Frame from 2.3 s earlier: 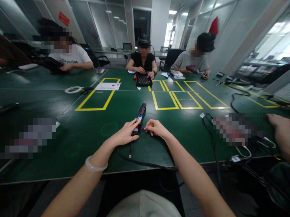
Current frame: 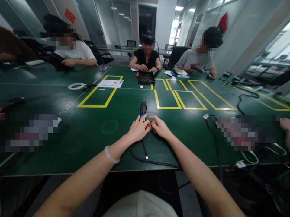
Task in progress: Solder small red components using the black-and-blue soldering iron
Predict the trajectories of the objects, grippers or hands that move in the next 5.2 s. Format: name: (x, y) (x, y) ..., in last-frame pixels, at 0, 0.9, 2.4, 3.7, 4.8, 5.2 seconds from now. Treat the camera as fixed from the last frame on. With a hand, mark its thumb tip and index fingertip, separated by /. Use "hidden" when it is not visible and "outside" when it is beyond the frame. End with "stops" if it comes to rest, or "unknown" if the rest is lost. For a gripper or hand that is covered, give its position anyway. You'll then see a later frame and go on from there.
black-and-blue corded soldering iron: (143, 116) (102, 106) (94, 105) (94, 105) (100, 108) (103, 110)
left hand: (151, 127)/(149, 128) (108, 113)/(107, 115) (120, 110)/(120, 112) (146, 127)/(146, 125) unknown

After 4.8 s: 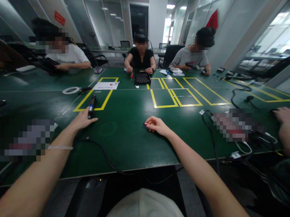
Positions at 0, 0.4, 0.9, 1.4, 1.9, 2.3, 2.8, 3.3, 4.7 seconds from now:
black-and-blue corded soldering iron: (98, 111) (100, 113) (136, 116) (142, 117) (143, 117) (142, 117) (143, 116) (144, 116) (121, 111)

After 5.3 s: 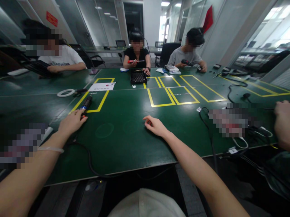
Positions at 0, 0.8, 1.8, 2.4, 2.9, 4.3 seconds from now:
black-and-blue corded soldering iron: (102, 109) (84, 106) (84, 108) (84, 108) (84, 108) (140, 117)
right hand: (146, 125)/(143, 121) (146, 125)/(143, 122) (143, 123)/(144, 125) (142, 126)/(143, 123) (144, 126)/(143, 123) (148, 127)/(147, 125)

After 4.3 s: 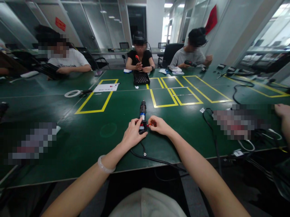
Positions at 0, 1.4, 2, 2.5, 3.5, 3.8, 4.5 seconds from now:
black-and-blue corded soldering iron: (143, 117) (142, 116) (126, 114) (88, 110) (85, 107) (82, 110) (82, 110)
small red component: (148, 125) (146, 124) hidden hidden hidden (139, 124) (139, 129)
left hand: (146, 132)/(143, 118) (146, 127)/(141, 115) (127, 126)/(125, 114) (91, 118)/(86, 111) (95, 111)/(93, 111) (139, 121)/(142, 117) (141, 124)/(144, 120)
right hand: (150, 127)/(149, 125) (149, 123)/(147, 124) (148, 126)/(146, 126) (147, 126)/(146, 127) (147, 126)/(145, 127) (146, 128)/(144, 124) (141, 131)/(141, 129)

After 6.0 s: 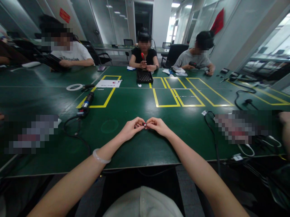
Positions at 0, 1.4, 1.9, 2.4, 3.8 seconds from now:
black-and-blue corded soldering iron: (86, 104) (86, 104) (86, 104) (88, 104) (144, 115)
left hand: (145, 127)/(145, 124) (142, 122)/(143, 125) (116, 111)/(116, 109) (91, 115)/(85, 109) (145, 129)/(144, 116)

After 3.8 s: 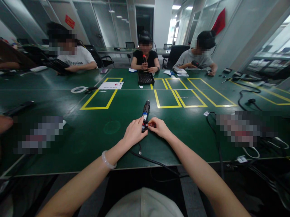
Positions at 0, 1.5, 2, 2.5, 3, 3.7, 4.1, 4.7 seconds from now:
black-and-blue corded soldering iron: (145, 116) (140, 114) (110, 107) (98, 104) stops
left hand: (146, 130)/(145, 117) (139, 126)/(138, 115) (111, 117)/(107, 109) (100, 113)/(95, 107) (99, 111)/(94, 110) (145, 125)/(146, 128) (145, 127)/(147, 124) (143, 127)/(145, 125)

